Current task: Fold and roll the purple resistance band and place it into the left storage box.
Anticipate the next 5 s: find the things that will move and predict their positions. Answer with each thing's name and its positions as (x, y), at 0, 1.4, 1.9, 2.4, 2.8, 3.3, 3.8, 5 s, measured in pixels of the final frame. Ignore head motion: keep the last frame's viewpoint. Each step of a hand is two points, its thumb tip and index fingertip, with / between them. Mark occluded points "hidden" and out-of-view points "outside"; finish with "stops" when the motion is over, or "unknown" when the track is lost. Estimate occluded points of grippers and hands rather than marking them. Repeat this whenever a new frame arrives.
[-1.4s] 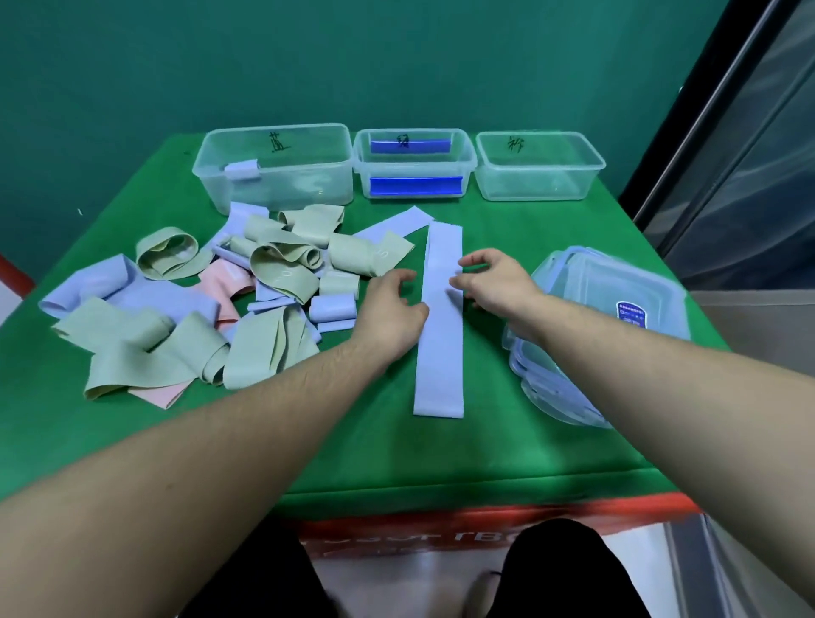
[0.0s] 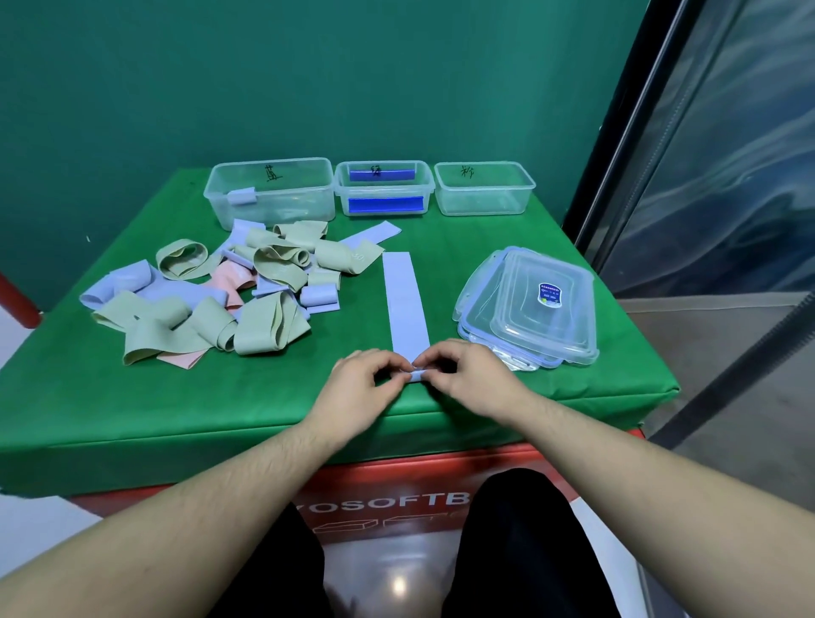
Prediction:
left hand: (407, 376)/(412, 371) (410, 378)/(408, 373) (407, 370)/(408, 366) (408, 373)/(405, 367) (406, 363)/(408, 353) (403, 354)/(404, 350) (403, 356)/(404, 344) (400, 376)/(405, 365)
right hand: (427, 373)/(416, 366) (425, 374)/(421, 372) (426, 371)/(420, 366) (423, 375)/(423, 364) (424, 363)/(420, 356) (421, 368)/(415, 355) (420, 358)/(415, 345) (422, 380)/(415, 359)

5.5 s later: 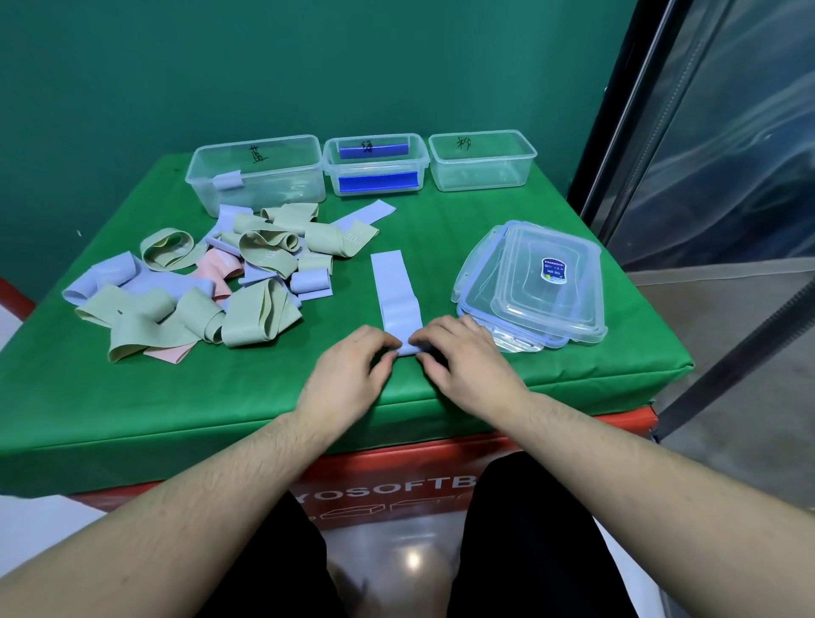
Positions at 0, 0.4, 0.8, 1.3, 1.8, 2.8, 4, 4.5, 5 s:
purple resistance band: (399, 307) (398, 304) (403, 323) (400, 324) (399, 323) (398, 317) (396, 309) (400, 342) (400, 338)
left hand: (393, 353)/(397, 344) (397, 348)/(399, 334) (395, 367)/(395, 355) (397, 363)/(397, 349) (394, 365)/(395, 350) (394, 348)/(399, 333) (394, 331)/(394, 317) (396, 365)/(398, 357) (393, 344)/(396, 338)
right hand: (421, 354)/(412, 338) (417, 348)/(410, 328) (418, 368)/(412, 354) (418, 369)/(415, 351) (409, 364)/(406, 336) (410, 346)/(412, 342) (409, 332)/(405, 315) (418, 366)/(413, 358) (412, 366)/(411, 344)

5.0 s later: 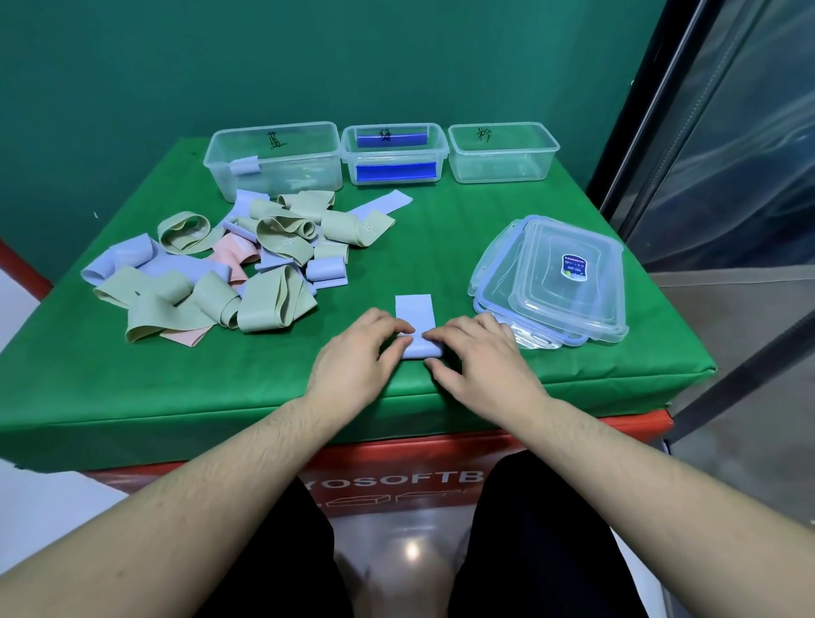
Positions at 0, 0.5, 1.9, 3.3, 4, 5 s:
purple resistance band: (416, 330) (415, 325) (414, 309) (413, 287) (338, 225) (238, 129)
left hand: (409, 336)/(412, 330) (416, 341)/(411, 328) (406, 320)/(409, 295) (384, 278)/(407, 286) (336, 236)/(357, 229) (200, 126)/(210, 123)
right hand: (428, 359)/(426, 336) (426, 344)/(422, 327) (428, 320)/(420, 296) (387, 289)/(399, 272) (321, 243)/(320, 217) (235, 133)/(240, 129)

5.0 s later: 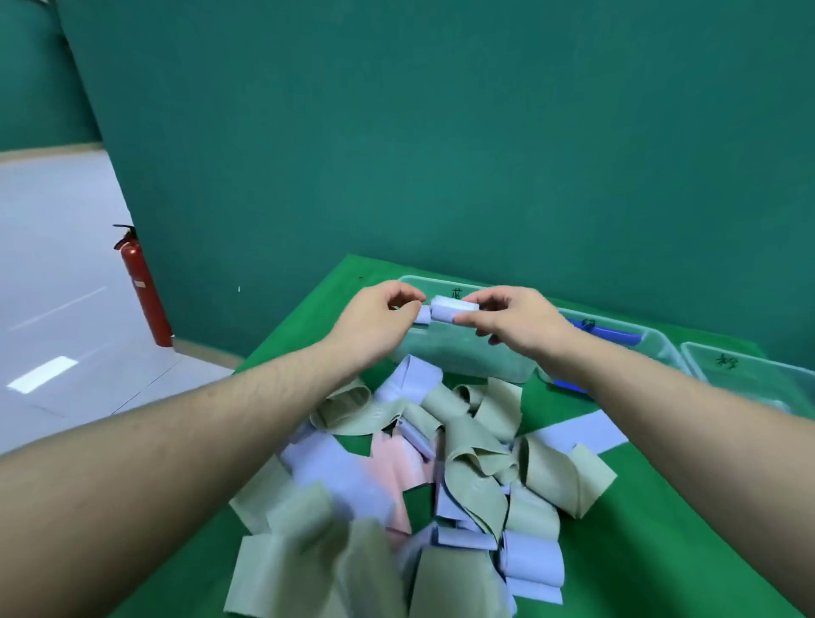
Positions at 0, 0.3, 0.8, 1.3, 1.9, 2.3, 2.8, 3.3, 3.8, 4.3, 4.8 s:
purple resistance band: (453, 308) (444, 313) (414, 316) stops
purple resistance band: (334, 471) (334, 471) (334, 471) (334, 471) (334, 471) (334, 471) (334, 471) (408, 523) (564, 507) outside hidden
left hand: (417, 300)/(428, 298) (392, 294)/(400, 292) (393, 310)/(402, 299) (393, 311)/(403, 301) (396, 297)/(393, 292) (403, 340)/(403, 335) (398, 523)/(397, 487) (408, 510)/(408, 518) (573, 555)/(577, 522) unknown
right hand: (453, 317)/(458, 311) (448, 324)/(452, 318) (420, 332)/(431, 324) (414, 334)/(425, 327) (424, 313)/(439, 309) (436, 318)/(456, 323) (456, 490)/(486, 501) (455, 539)/(472, 546) (602, 544)/(593, 549) outside unknown

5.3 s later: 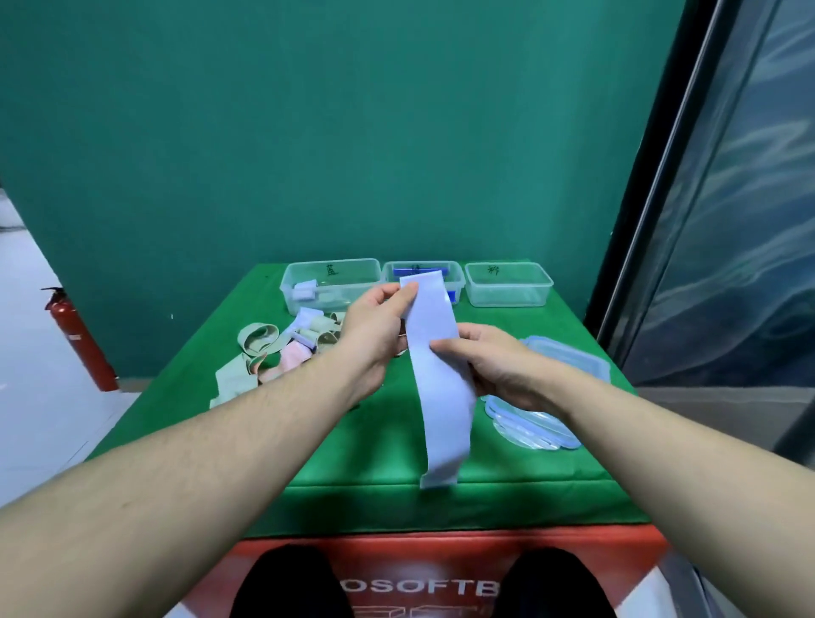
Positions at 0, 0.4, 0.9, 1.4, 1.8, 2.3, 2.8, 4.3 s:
purple resistance band: (439, 376) (440, 407) (443, 396) stops
left hand: (416, 287)/(418, 292) (419, 327)/(417, 330) (438, 335)/(434, 330) (431, 413)/(434, 406) (432, 458)/(433, 452) (432, 440)/(435, 437) (435, 457)/(435, 445) (433, 448)/(433, 441)
right hand: (430, 344)/(420, 346) (435, 374)/(441, 381) (455, 364)/(452, 370) (445, 399)/(436, 394) (447, 467)/(447, 451) (454, 447)/(451, 439) (455, 457)/(451, 449) (449, 449)/(447, 440)

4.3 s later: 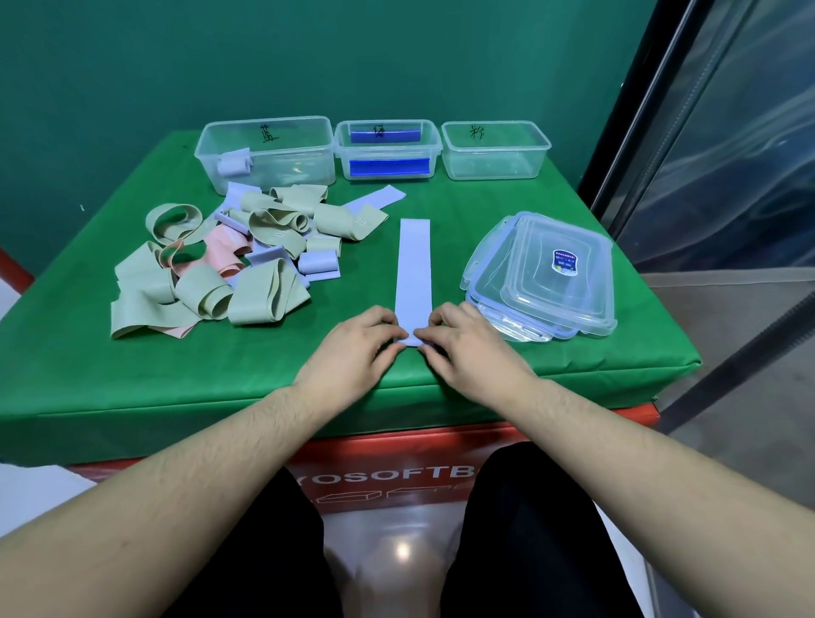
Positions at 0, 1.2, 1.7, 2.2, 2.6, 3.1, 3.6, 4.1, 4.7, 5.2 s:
left hand: (402, 346)/(402, 337) (400, 327)/(402, 321) (400, 329)/(404, 323) (400, 334)/(404, 317) (401, 327)/(405, 320) (403, 334)/(404, 320) (400, 329)/(401, 322) (400, 330)/(404, 314) (400, 331)/(404, 319) (411, 325)/(416, 306)
right hand: (421, 346)/(418, 336) (421, 332)/(418, 319) (421, 334)/(417, 325) (417, 333)/(418, 322) (421, 332)/(419, 323) (420, 331)/(419, 322) (424, 333)/(424, 326) (423, 329)/(422, 318) (422, 329)/(424, 321) (428, 329)/(424, 314)

